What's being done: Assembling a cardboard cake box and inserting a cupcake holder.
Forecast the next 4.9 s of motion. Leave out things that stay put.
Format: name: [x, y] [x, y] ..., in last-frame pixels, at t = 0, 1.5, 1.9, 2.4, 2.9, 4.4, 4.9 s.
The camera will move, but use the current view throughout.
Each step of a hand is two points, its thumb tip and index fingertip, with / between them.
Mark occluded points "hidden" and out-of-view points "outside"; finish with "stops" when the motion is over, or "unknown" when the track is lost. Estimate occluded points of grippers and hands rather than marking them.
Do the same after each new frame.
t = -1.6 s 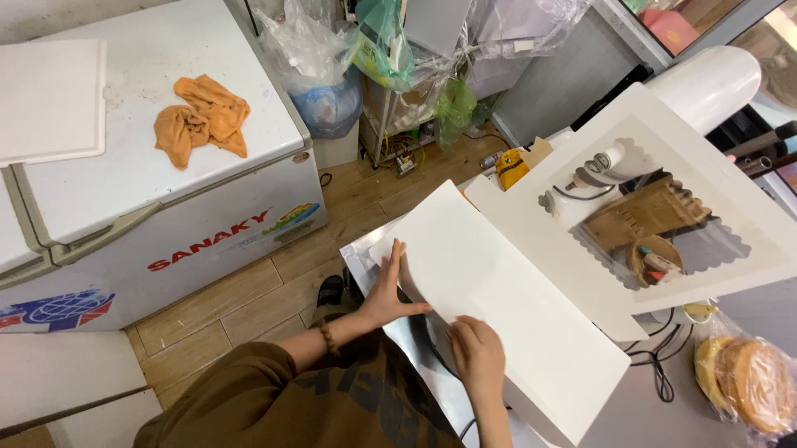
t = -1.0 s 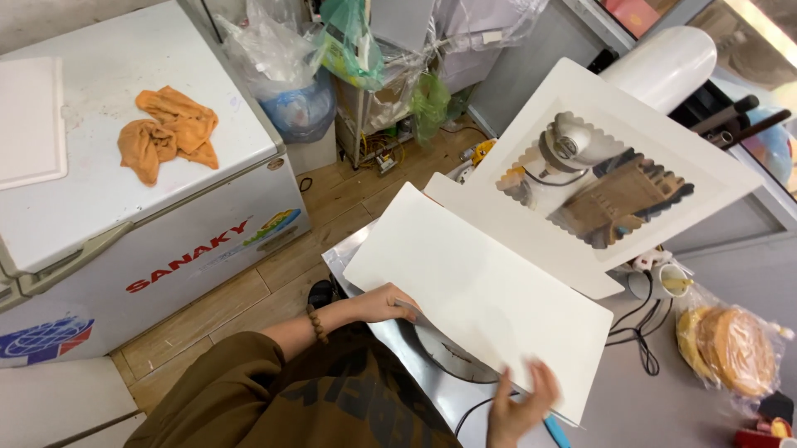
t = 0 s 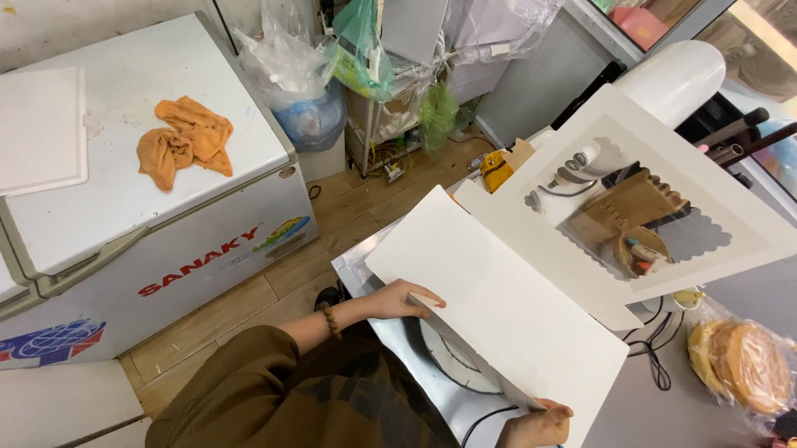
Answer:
white cardboard cake box with window lid: [542, 264] [527, 270] [535, 267] [535, 270] [534, 261] [524, 261] [522, 262]
left hand: [427, 320]/[444, 303] [465, 305]/[445, 245] [455, 263]/[462, 256] [468, 282]/[476, 242] [466, 282]/[474, 242] [462, 201]/[448, 188] [472, 224]/[462, 195]
right hand: [573, 405]/[528, 410] [381, 365]/[384, 318] [405, 346]/[403, 333] [570, 417]/[583, 431] [554, 391]/[540, 361] [602, 302]/[599, 301] [589, 307]/[590, 305]

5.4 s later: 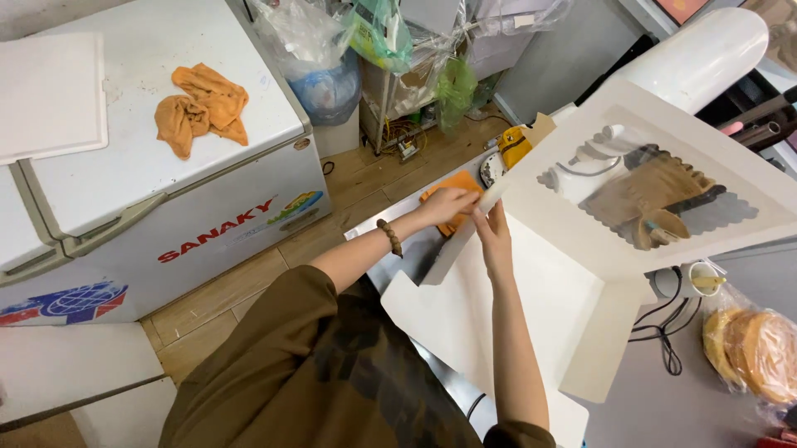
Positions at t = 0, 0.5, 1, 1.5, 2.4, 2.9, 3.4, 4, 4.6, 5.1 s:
white cardboard cake box with window lid: [554, 255] [557, 252] [542, 245] [538, 247] [537, 249] [538, 268] [533, 257] [542, 247] [535, 233] [530, 231]
left hand: [476, 195]/[476, 206] [456, 259]/[490, 191] [462, 241]/[431, 184] [446, 246]/[445, 218] [452, 250]/[462, 225] [450, 241]/[462, 234] [449, 254]/[448, 233] [489, 341]/[479, 313] [490, 332]/[480, 317] [490, 332]/[475, 317]
right hand: [478, 211]/[490, 191] [479, 260]/[474, 243] [479, 281]/[469, 264] [452, 282]/[462, 284] [455, 277]/[461, 267] [451, 269]/[462, 265] [528, 361]/[522, 333] [474, 406]/[476, 382] [502, 358]/[501, 385] [494, 363]/[502, 365]

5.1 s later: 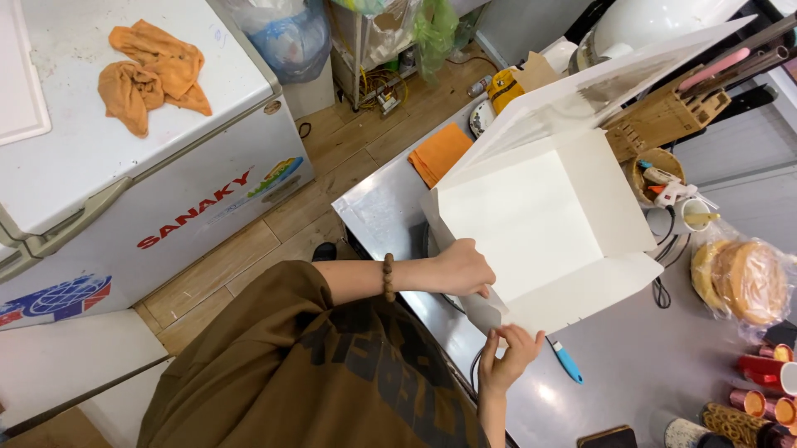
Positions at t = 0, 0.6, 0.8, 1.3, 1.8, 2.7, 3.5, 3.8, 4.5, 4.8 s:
white cardboard cake box with window lid: [523, 193] [529, 205] [529, 193] [528, 193] [527, 188] [525, 186] [526, 174] stops
left hand: [486, 301]/[470, 286] [493, 305]/[479, 297] [491, 306]/[485, 293] [447, 298]/[449, 308] [475, 297]/[497, 284] [549, 293]/[573, 272] [551, 290]/[562, 276] [551, 284]/[559, 272] [551, 285]/[561, 274] [549, 286]/[559, 282]
right hand: [492, 330]/[499, 332] [491, 315]/[513, 321] [495, 329]/[534, 324] [572, 354]/[608, 352] [595, 345]/[611, 323] [565, 340]/[558, 320] [544, 309]/[564, 295] [544, 305]/[552, 288] [540, 314]/[541, 309] [544, 313]/[545, 301]

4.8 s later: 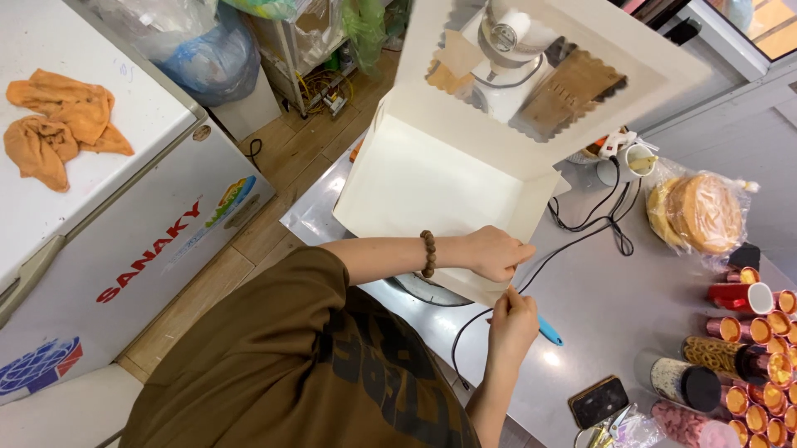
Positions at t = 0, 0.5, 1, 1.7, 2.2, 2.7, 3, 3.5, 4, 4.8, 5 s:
white cardboard cake box with window lid: [464, 156] [464, 155] [460, 152] [467, 179] [464, 173] [467, 181] [465, 181] [461, 181] stops
left hand: [507, 267]/[516, 261] [504, 264]/[513, 258] [511, 264]/[514, 246] [459, 292]/[480, 246] [476, 262]/[499, 257] [459, 281]/[484, 265] [471, 278]/[474, 270] [474, 272]/[480, 260] [476, 275]/[482, 263] [495, 268]/[497, 259] [509, 267]/[511, 254]
right hand: [505, 295]/[505, 283] [505, 289]/[503, 296] [490, 294]/[499, 286] [530, 260]/[548, 253] [478, 274]/[498, 256] [502, 251]/[523, 242] [500, 254]/[519, 245] [513, 257]/[507, 261] [510, 265]/[509, 262] [512, 265]/[502, 239] [509, 255]/[508, 248]

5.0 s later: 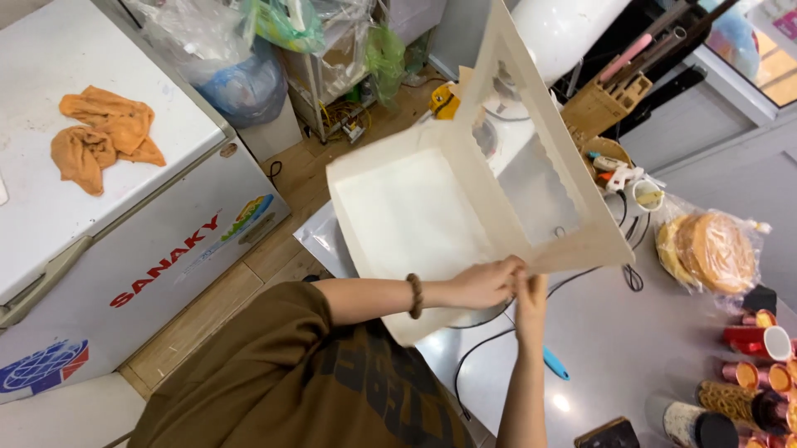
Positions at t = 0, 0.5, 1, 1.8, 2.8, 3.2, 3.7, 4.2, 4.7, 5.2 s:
left hand: [514, 284]/[517, 273] [403, 125]/[414, 110] [420, 162]/[402, 178] [400, 169]/[396, 183] [489, 246]/[479, 245] [534, 253]/[524, 262] [535, 263]/[520, 263] [540, 254]/[541, 255] [540, 251]/[534, 259] [497, 320]/[486, 311]
right hand: [515, 274]/[514, 268] [560, 260]/[580, 247] [552, 253]/[545, 241] [546, 270]/[536, 253] [518, 270]/[533, 261] [520, 267]/[540, 256] [518, 260]/[540, 253] [514, 263]/[541, 248] [519, 258]/[544, 244] [544, 260]/[550, 247]

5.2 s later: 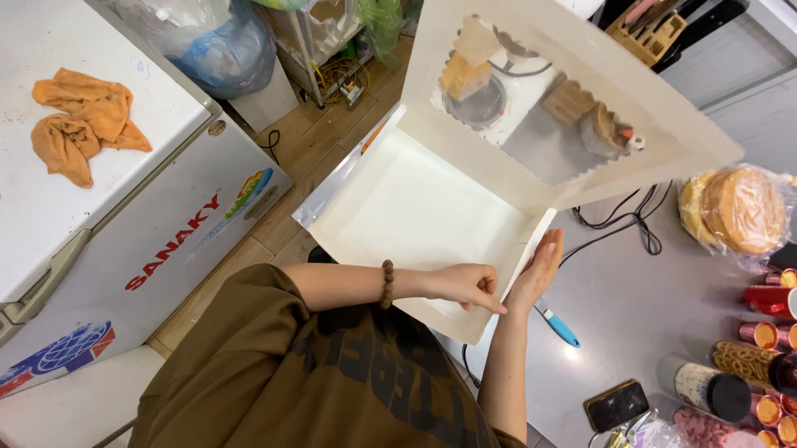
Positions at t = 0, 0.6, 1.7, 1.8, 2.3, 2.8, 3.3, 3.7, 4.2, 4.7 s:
white cardboard cake box with window lid: [467, 177] [465, 180] [470, 184] [457, 189] [466, 188] [467, 185] [466, 176] [467, 177] [466, 191] [485, 181]
left hand: [502, 312]/[490, 301] [482, 317]/[487, 311] [474, 215]/[473, 212] [384, 161]/[377, 158] [353, 193]/[335, 206] [327, 284]/[330, 204] [351, 253]/[343, 204] [330, 248]/[343, 219] [332, 219]/[341, 175] [405, 130]/[415, 112]
right hand: [552, 246]/[559, 230] [488, 298]/[512, 278] [508, 312]/[536, 293] [523, 313]/[554, 297] [515, 289]/[518, 273] [471, 360]/[528, 306] [504, 317]/[528, 300] [497, 322]/[510, 304] [497, 334]/[530, 316] [555, 199]/[563, 175]

